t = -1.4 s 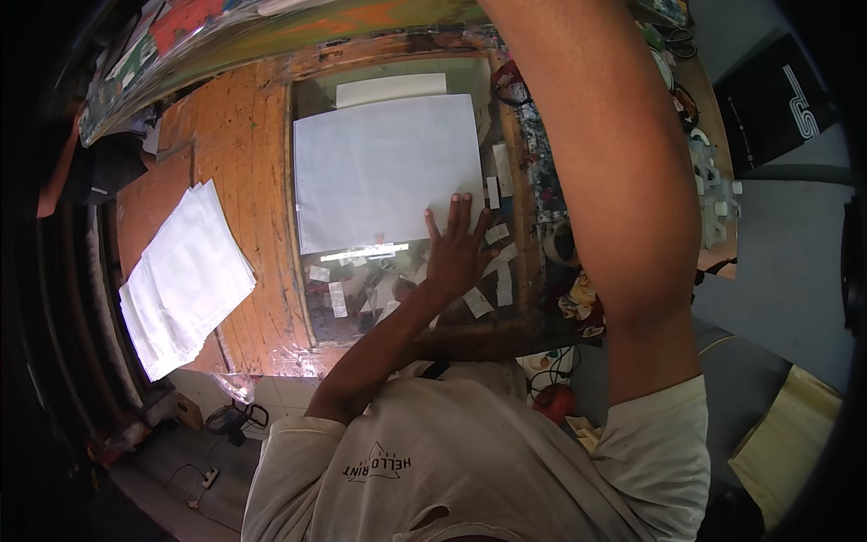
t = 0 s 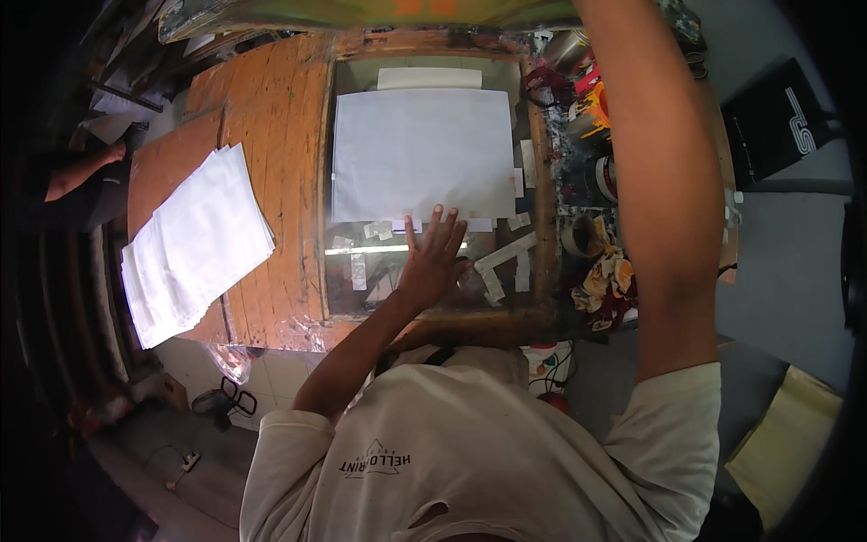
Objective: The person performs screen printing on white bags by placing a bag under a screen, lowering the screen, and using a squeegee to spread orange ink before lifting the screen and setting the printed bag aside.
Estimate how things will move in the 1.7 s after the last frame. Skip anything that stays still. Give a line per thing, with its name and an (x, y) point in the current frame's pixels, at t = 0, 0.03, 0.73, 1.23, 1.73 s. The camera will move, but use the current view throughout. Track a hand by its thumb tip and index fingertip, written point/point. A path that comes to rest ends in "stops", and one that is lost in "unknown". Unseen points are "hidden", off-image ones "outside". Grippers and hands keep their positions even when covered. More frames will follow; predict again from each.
printing screen with orange ink: (400, 9) (400, 10) (418, 127) stops
squeegee: hidden hidden (432, 196) (429, 206) (430, 67)
left hand: (472, 265)/(464, 224) (474, 264)/(468, 223) (368, 249)/(387, 238) (381, 248)/(397, 251) (381, 253)/(395, 260)
right hand: outside outside (421, 200)/(411, 163) (430, 206)/(409, 178) (428, 77)/(410, 45)

